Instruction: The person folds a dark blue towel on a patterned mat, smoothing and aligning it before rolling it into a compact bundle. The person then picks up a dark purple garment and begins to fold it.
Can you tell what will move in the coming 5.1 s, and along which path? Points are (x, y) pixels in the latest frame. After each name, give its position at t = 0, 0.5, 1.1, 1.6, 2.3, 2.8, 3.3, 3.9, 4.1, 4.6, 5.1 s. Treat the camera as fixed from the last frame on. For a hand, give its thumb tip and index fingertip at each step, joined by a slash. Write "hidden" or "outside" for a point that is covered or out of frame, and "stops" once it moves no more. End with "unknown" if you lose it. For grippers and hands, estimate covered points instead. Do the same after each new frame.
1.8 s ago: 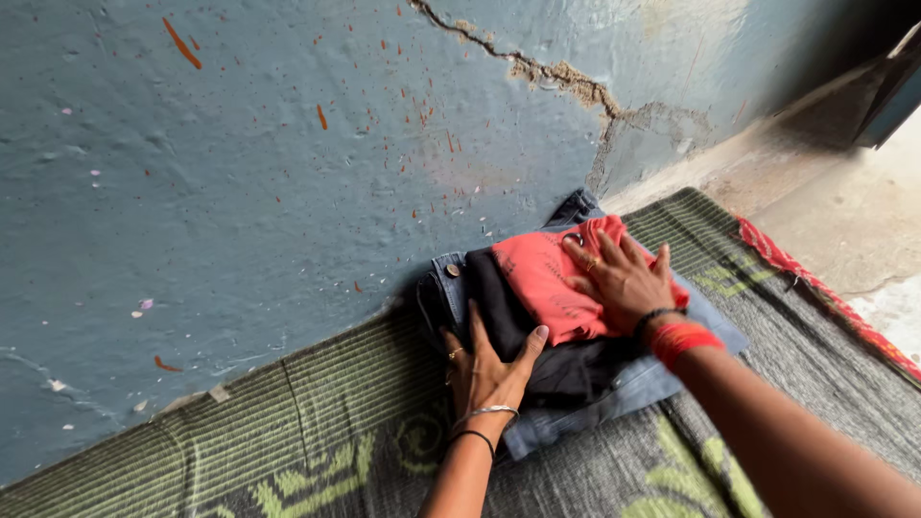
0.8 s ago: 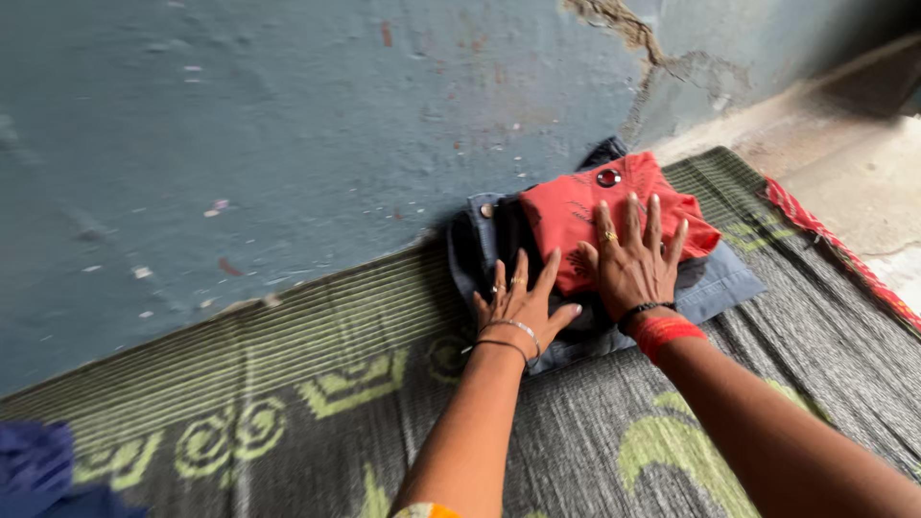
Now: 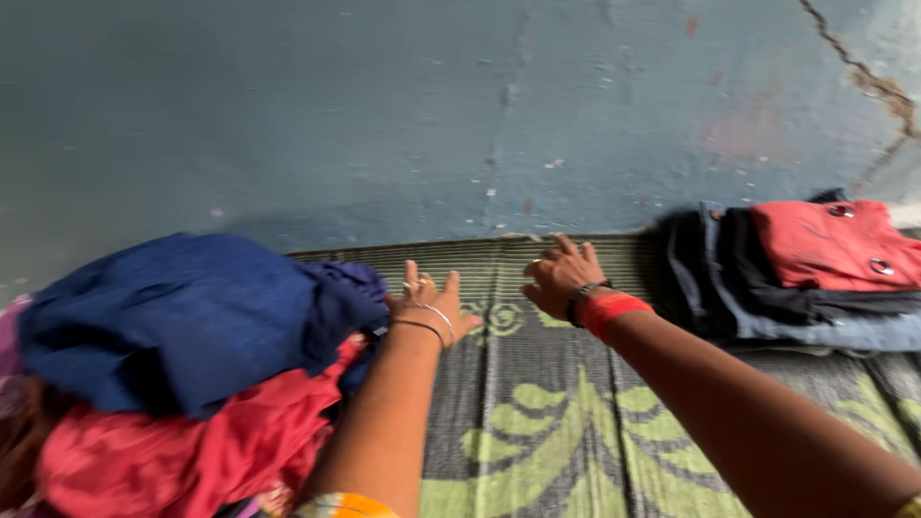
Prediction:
dark blue textured cloth: (180, 319) (180, 319) (210, 310) (375, 334) (503, 332) (530, 345) (596, 359) (567, 392) (584, 383) (506, 328) (540, 319)
left hand: (479, 320)/(451, 269) (250, 374)/(222, 286) (230, 315)/(224, 307) (364, 282)/(360, 241) (416, 261)/(418, 250) (534, 250)/(526, 231) (409, 394)/(408, 358) (540, 275)/(545, 267) (503, 287)/(501, 255) (289, 192)/(283, 181) (335, 214)/(355, 221)
right hand: (525, 291)/(529, 275) (352, 333)/(355, 323) (386, 333)/(386, 288) (414, 282)/(417, 278) (569, 290)/(609, 231) (540, 278)/(542, 268) (701, 197)/(660, 231) (575, 341)/(573, 257) (571, 264)/(583, 257) (651, 327)/(659, 301) (724, 294)/(748, 271)

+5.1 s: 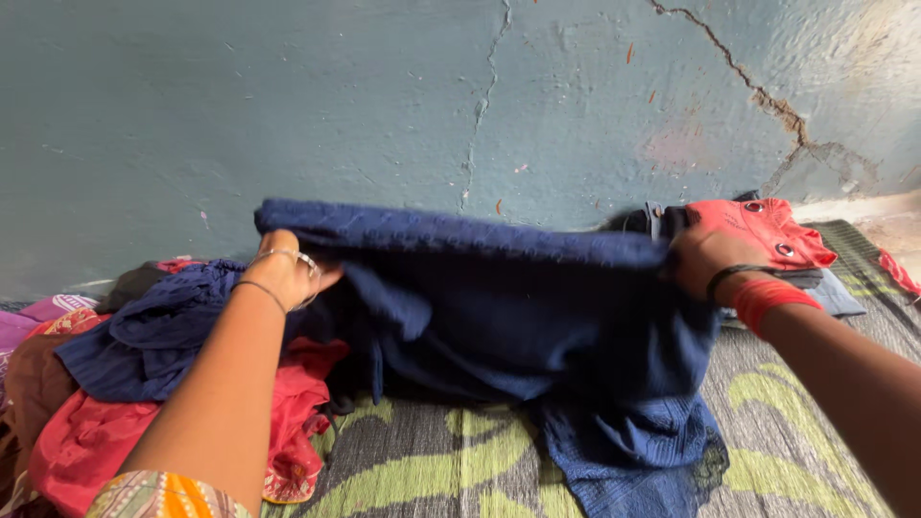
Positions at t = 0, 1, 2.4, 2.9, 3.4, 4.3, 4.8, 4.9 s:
dark blue textured cloth: (511, 317) (518, 362) (571, 349) (503, 303) (514, 287) (519, 194) (533, 369) (536, 381)
left hand: (312, 223)/(330, 230) (377, 331)/(386, 319) (505, 334)/(494, 261) (396, 174)/(405, 152) (292, 245)/(284, 226) (283, 110)/(271, 112) (321, 442)/(321, 442) (325, 435)/(326, 431)
right hand: (669, 288)/(688, 268) (639, 364)/(635, 321) (541, 260)/(533, 245) (615, 357)/(628, 340) (693, 204)/(698, 187) (774, 96)/(758, 99) (726, 404)/(712, 385) (675, 389)/(674, 380)

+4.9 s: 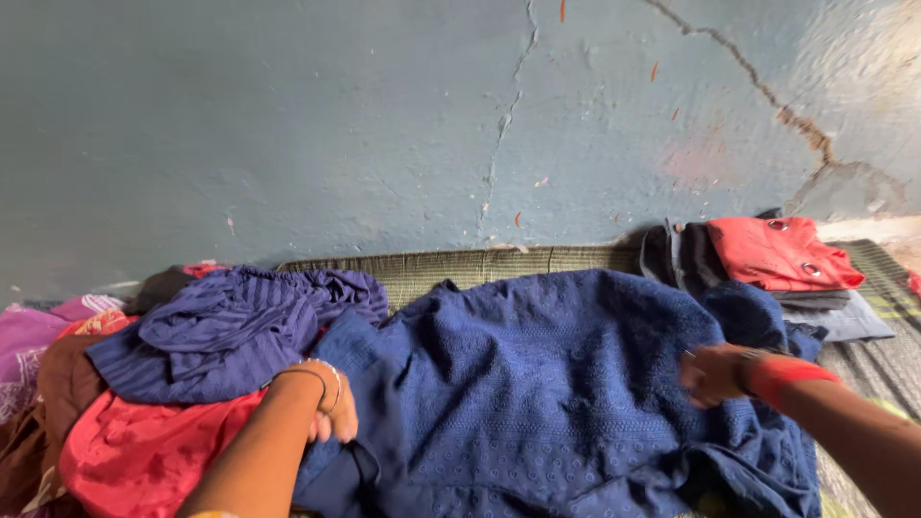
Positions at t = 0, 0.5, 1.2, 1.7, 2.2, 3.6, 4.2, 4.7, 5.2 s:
dark blue textured cloth: (554, 391) (554, 391) (559, 369) (588, 373) (597, 371) (556, 300) (526, 289) (488, 282) (524, 253)
left hand: (344, 433)/(345, 428) (394, 388)/(402, 352) (374, 371)/(374, 365) (358, 443)/(359, 432) (474, 320)/(476, 314) (454, 228)/(436, 206) (436, 168)/(426, 161) (345, 178)/(328, 175) (361, 154)/(350, 143)
right hand: (699, 402)/(698, 392) (517, 387)/(515, 369) (500, 369)/(504, 361) (534, 360)/(553, 347) (474, 355)/(478, 348) (595, 252)/(598, 244) (614, 368)/(624, 345) (634, 306)/(664, 260) (738, 221)/(737, 190)

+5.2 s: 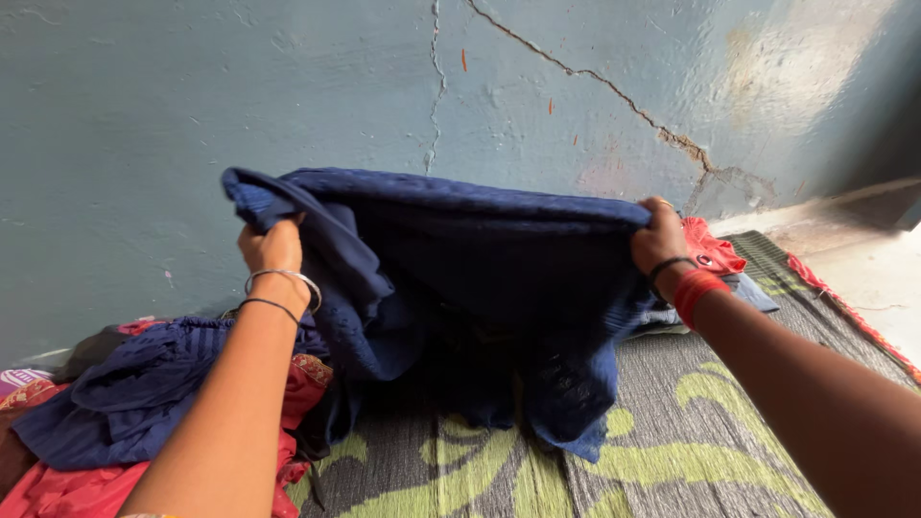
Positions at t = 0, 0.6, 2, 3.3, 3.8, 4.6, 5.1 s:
dark blue textured cloth: (460, 281) (483, 255) (530, 410) (561, 418) (552, 403) (569, 397) (541, 412)
left hand: (294, 209)/(283, 201) (317, 196)/(335, 204) (420, 323)/(390, 308) (599, 394)/(575, 359) (376, 445)/(331, 440) (430, 469)/(418, 461) (286, 490)/outside
right hand: (642, 228)/(635, 203) (654, 185)/(644, 182) (623, 339)/(636, 320) (638, 358)/(646, 347) (479, 445)/(482, 438) (459, 376)/(464, 374) (491, 434)/(495, 431)

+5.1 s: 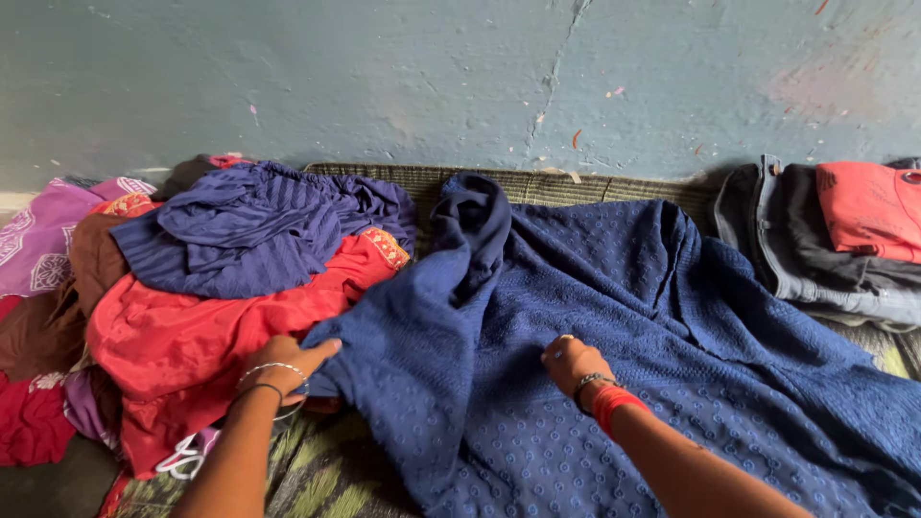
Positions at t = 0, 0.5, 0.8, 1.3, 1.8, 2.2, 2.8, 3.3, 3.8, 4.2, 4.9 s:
left hand: (337, 344)/(312, 361) (419, 288)/(410, 292) (405, 322)/(394, 310) (396, 372)/(389, 358) (381, 328)/(391, 324) (324, 317)/(318, 331) (397, 313)/(405, 329) (418, 358)/(412, 343) (396, 363)/(394, 329) (291, 293)/(294, 279) (354, 417)/(354, 406)
right hand: (548, 356)/(552, 353) (444, 369)/(463, 325) (454, 321)/(467, 323) (424, 280)/(430, 280) (426, 275)/(434, 281) (444, 360)/(462, 352) (421, 356)/(430, 325) (493, 295)/(485, 296) (460, 280)/(457, 282) (451, 309)/(450, 324) (479, 359)/(469, 348)

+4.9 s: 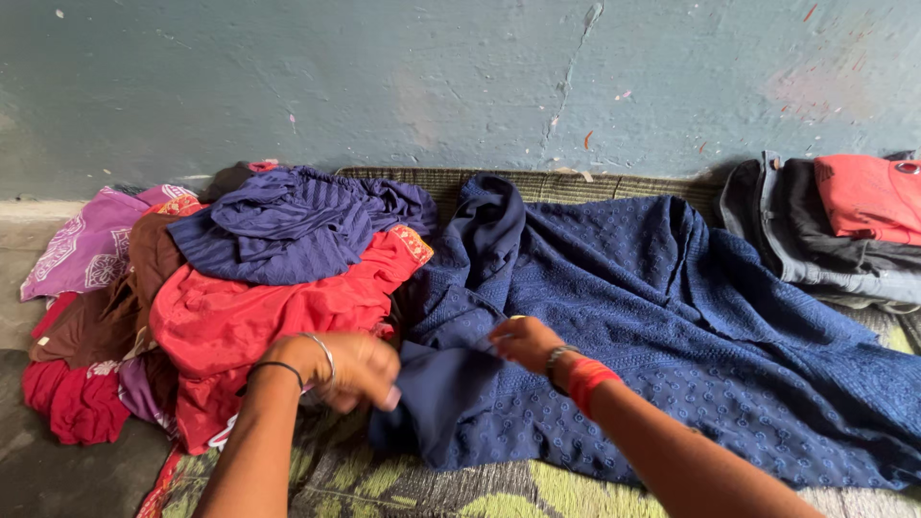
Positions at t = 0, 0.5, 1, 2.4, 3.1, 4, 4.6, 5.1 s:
dark blue textured cloth: (626, 334) (621, 339) (597, 324) (609, 325) (604, 326) (632, 326) (632, 330) (627, 333)
left hand: (388, 393)/(387, 383) (491, 411)/(467, 353) (327, 374)/(315, 394) (411, 312)/(392, 326) (320, 381)/(321, 399) (473, 283)/(498, 315) (463, 361)/(461, 321) (397, 324)/(399, 337)
right hand: (500, 346)/(489, 337) (519, 345)/(521, 343) (522, 356)/(526, 353) (424, 345)/(424, 331) (444, 321)/(437, 312) (497, 361)/(509, 351) (552, 371)/(546, 363) (629, 345)/(626, 343)

